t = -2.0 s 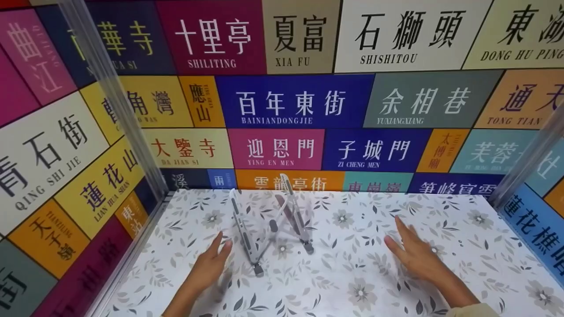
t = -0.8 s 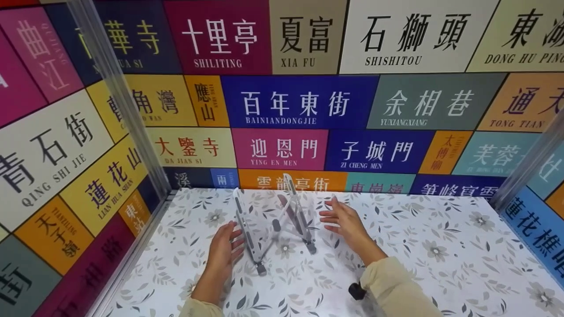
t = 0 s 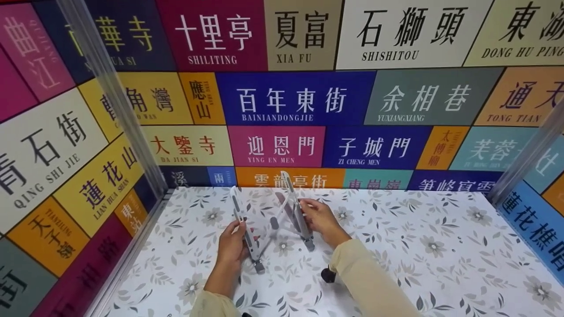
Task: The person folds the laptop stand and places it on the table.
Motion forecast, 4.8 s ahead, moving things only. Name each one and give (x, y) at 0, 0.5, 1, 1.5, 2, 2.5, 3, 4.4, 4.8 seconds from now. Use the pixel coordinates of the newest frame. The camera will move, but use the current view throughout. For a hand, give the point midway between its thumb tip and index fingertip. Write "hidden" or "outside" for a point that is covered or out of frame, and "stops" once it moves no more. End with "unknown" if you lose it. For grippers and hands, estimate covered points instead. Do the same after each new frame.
silver folding laptop stand: (274, 224) (275, 224) (285, 223) (313, 226) (333, 232) stops
left hand: (250, 217) (252, 219) (261, 214) (290, 212) (309, 216) stops
right hand: (305, 197) (302, 199) (316, 203) (346, 211) (368, 218) (368, 218) (367, 219) stops

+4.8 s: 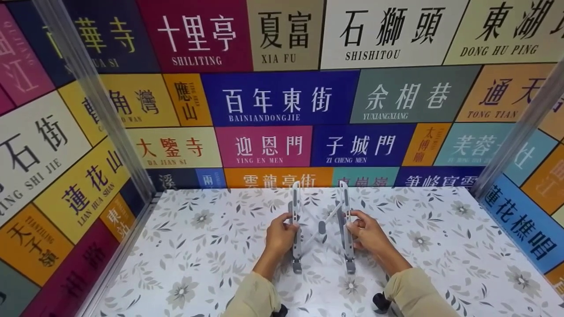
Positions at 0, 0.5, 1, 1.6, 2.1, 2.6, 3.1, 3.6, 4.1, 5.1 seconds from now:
left hand: (302, 216) (304, 216) (305, 215) (307, 215) (311, 214) (315, 213) stops
right hand: (351, 215) (350, 213) (347, 214) (345, 214) (342, 214) (338, 213) (335, 213) (332, 213) (327, 212) (325, 212)

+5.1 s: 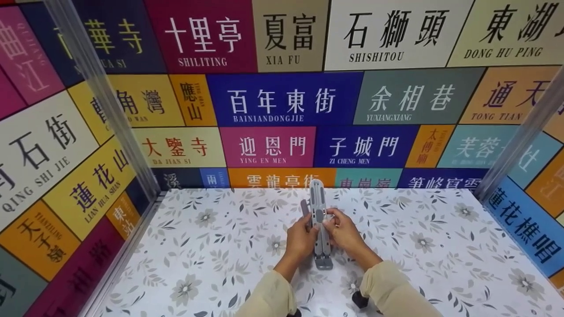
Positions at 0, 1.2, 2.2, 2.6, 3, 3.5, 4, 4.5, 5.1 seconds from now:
left hand: (319, 215) (323, 229) (325, 230) (322, 231) (317, 233) (316, 235) (316, 236) (311, 238) (306, 234)
right hand: (328, 212) (320, 173) (319, 177) (321, 179) (324, 182) (331, 186) (341, 191) (345, 193) (351, 187)

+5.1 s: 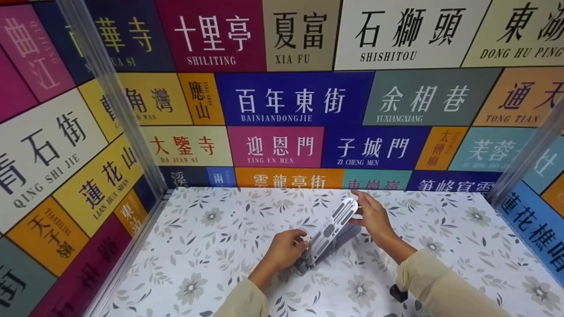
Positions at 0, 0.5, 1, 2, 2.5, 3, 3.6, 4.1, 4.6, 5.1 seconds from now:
silver folding laptop stand: (330, 234) (329, 234) (329, 233) (330, 235) (330, 236) (331, 239) (330, 242) (328, 246) stops
left hand: (313, 235) (308, 263) (306, 267) (300, 261) (301, 257) (299, 240) (296, 234) (297, 232) (299, 232) (315, 239)
right hand: (360, 189) (353, 215) (350, 225) (354, 228) (360, 235) (366, 248) (368, 262) (371, 279) (367, 279) (365, 266)

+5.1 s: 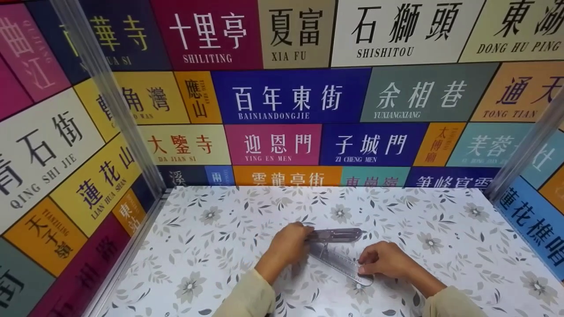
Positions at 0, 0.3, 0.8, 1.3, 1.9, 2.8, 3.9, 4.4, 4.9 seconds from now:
silver folding laptop stand: (329, 245) (329, 245) (329, 246) (331, 250) (331, 257) (325, 259) (326, 260) stops
left hand: (313, 236) (318, 233) (318, 232) (327, 232) (333, 234) (330, 234) (318, 241) stops
right hand: (364, 262) (366, 267) (366, 269) (358, 287) (347, 300) (337, 300) (345, 234) (337, 237) (334, 243)

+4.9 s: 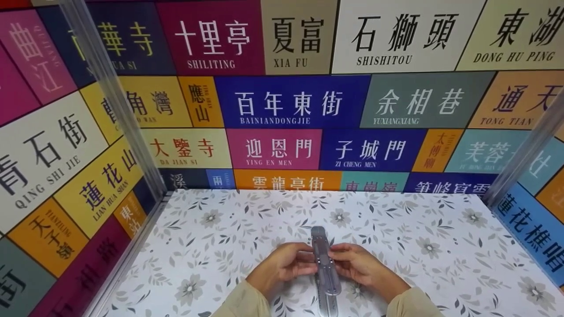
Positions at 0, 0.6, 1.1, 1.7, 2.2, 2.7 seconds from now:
silver folding laptop stand: (325, 269) (323, 268) (323, 270) (323, 269) (324, 268) (327, 256)
left hand: (320, 245) (321, 251) (321, 259) (333, 287) (336, 292) (339, 279)
right hand: (333, 247) (330, 254) (332, 260) (333, 278) (335, 292) (336, 281)

